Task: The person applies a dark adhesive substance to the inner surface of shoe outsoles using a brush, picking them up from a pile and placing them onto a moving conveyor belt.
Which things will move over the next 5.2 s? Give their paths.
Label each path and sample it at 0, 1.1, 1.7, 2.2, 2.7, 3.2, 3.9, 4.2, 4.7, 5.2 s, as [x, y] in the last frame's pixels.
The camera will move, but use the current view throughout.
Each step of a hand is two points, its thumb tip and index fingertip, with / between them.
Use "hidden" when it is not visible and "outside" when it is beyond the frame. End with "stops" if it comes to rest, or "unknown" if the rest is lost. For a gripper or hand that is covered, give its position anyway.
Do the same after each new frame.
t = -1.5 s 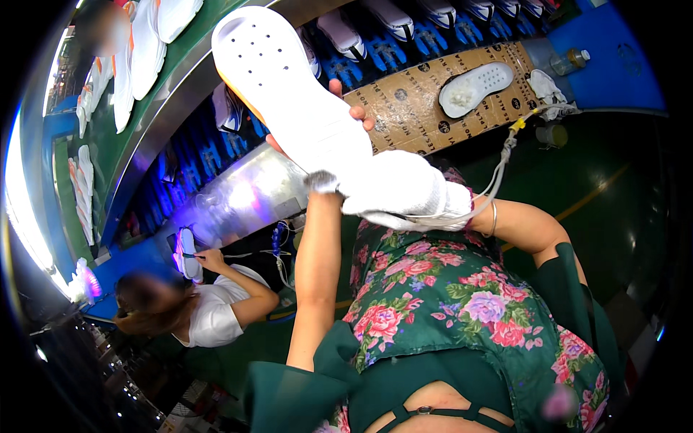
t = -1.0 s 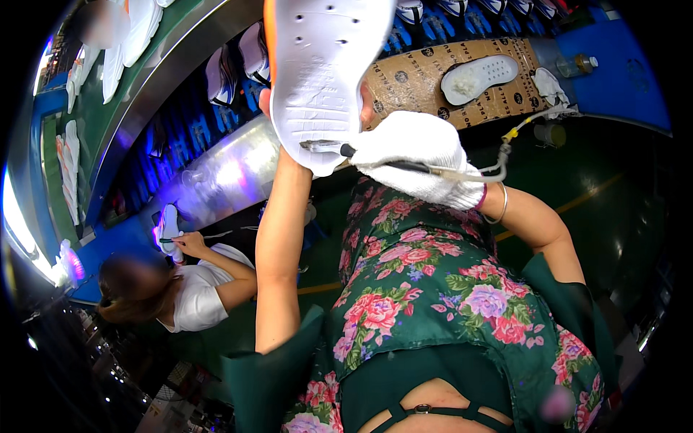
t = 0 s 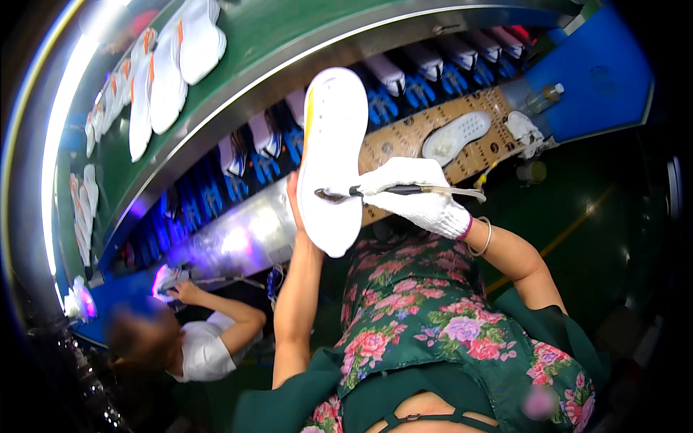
glue brush with feed tube: [374, 191] [390, 190] [341, 215] [342, 197] [338, 218] [334, 209] [330, 240] [337, 237] [344, 257] [345, 244]
white outsole with orange trim: [332, 160] outside stops
white outsole with orange trim: [201, 41] [201, 41] [295, 253] [328, 225] [330, 212] [311, 203] [263, 186] [268, 179] [294, 167] [347, 174]
left hand: [282, 175]/[336, 150] [197, 91]/[190, 80] [232, 217]/[247, 201] [292, 229]/[347, 196] [297, 220]/[345, 185] [279, 217]/[319, 180] [252, 200]/[301, 175] [244, 196]/[300, 166] [246, 170]/[323, 151] [319, 148]/[346, 159]
right hand: [371, 202]/[367, 190] [390, 190]/[386, 182] [356, 221]/[346, 203] [340, 205]/[332, 192] [346, 219]/[332, 210] [343, 224]/[331, 219] [343, 254]/[329, 253] [349, 254]/[337, 251] [355, 265]/[342, 264] [353, 254]/[341, 253]

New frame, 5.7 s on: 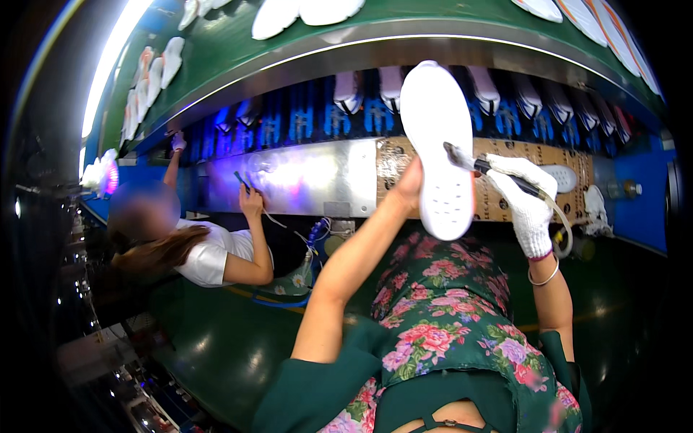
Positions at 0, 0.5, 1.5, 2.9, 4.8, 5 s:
glue brush with feed tube: [493, 170] [486, 195] [480, 171] [439, 221] [518, 139] [489, 175]
white outsole with orange trim: [439, 149] [442, 181] [451, 164] [428, 135] [461, 164] [457, 158]
left hand: [429, 138]/[462, 139] [390, 164]/[445, 158] [415, 176]/[454, 151] [370, 150]/[438, 122] [408, 152]/[461, 157] [392, 149]/[449, 151]
right hand: [491, 178]/[492, 164] [484, 202]/[485, 190] [470, 193]/[476, 174] [441, 235]/[438, 223] [510, 153]/[515, 137] [491, 185]/[493, 170]

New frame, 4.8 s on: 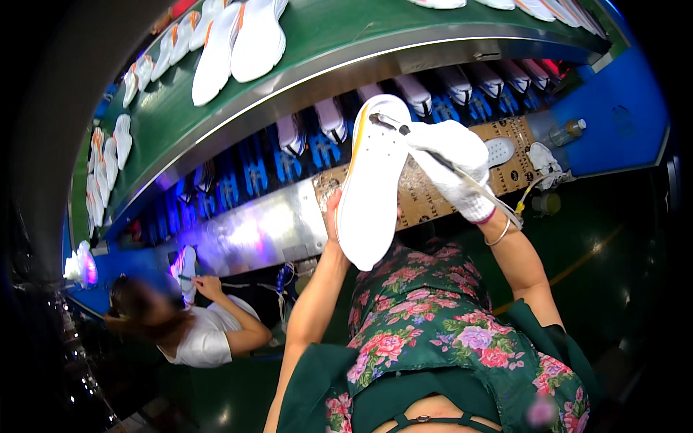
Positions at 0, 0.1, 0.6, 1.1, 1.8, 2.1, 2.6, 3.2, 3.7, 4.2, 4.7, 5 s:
glue brush with feed tube: [417, 139] [401, 182] [430, 191] [427, 202] [403, 197] [367, 216] [373, 195] [354, 238] [361, 220] [360, 259] [363, 248] [363, 240]
white outsole with orange trim: [374, 182] [367, 178] outside stops
white outsole with orange trim: [258, 41] [258, 41] [258, 41] [258, 41] [306, 237] [365, 244] [354, 229] [344, 214] [320, 204] [300, 194] [310, 180] [327, 177]
left hand: [330, 186]/[382, 173] [315, 188]/[370, 171] [323, 40]/[362, 26] [299, 73]/[286, 49] [230, 216]/[238, 199] [319, 225]/[354, 208] [315, 227]/[368, 197] [313, 217]/[358, 185] [285, 214]/[332, 178] [263, 212]/[325, 177] [262, 182]/[331, 154] [278, 164]/[353, 153]
right hand: [415, 154]/[412, 139] [407, 190]/[401, 177] [431, 194]/[430, 184] [426, 202]/[423, 195] [407, 202]/[400, 189] [365, 231]/[362, 216] [365, 200]/[355, 189] [365, 243]/[352, 234] [366, 240]/[356, 234] [367, 266]/[354, 261] [369, 263]/[356, 259] [370, 256]/[357, 253]

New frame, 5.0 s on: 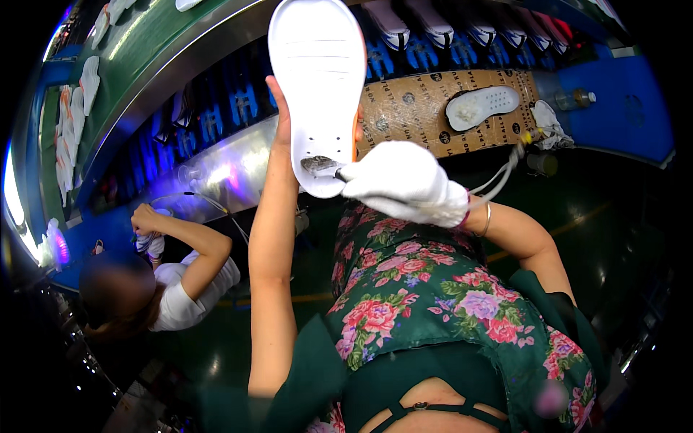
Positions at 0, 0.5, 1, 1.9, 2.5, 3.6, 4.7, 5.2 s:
glue brush with feed tube: [357, 176] [359, 184] [400, 109] [385, 102] [382, 112] [362, 152] [382, 166] [370, 177]
white outsole with orange trim: [321, 92] [353, 111] [348, 117] [351, 123] [352, 112] [331, 92] [310, 61] [351, 76]
left hand: [255, 85]/[348, 74] [325, 71]/[358, 89] [342, 105]/[371, 95] [311, 149]/[354, 106] [336, 140]/[376, 111] [289, 125]/[348, 75] [252, 106]/[353, 71] [264, 73]/[375, 75]
right hand: [364, 197]/[350, 193] [362, 198]/[351, 194] [400, 115]/[396, 101] [385, 125]/[377, 103] [375, 142]/[374, 110] [372, 157]/[366, 138] [374, 186]/[370, 175] [375, 201]/[363, 192]

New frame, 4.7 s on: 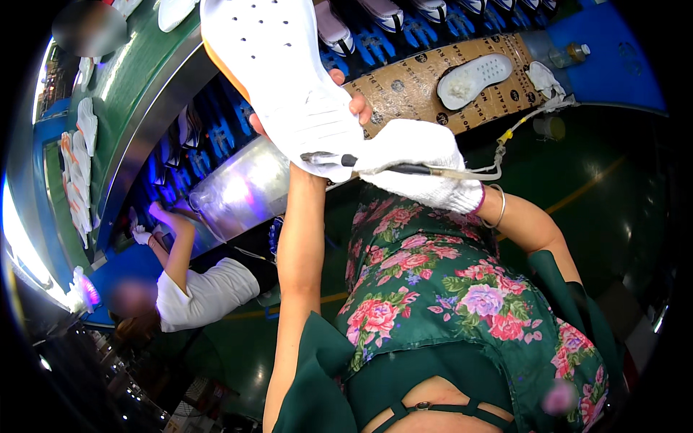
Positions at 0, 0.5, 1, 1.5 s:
glue brush with feed tube: [374, 165] [365, 177] [369, 180] [412, 38]
white outsole with orange trim: [284, 76] [326, 82] [322, 84] [358, 116]
left hand: [240, 129]/[329, 75] [243, 97]/[353, 73] [242, 89]/[344, 67] [303, 118]/[364, 102]
right hand: [370, 185]/[363, 175] [374, 199]/[359, 193] [365, 196]/[361, 187] [407, 57]/[401, 42]

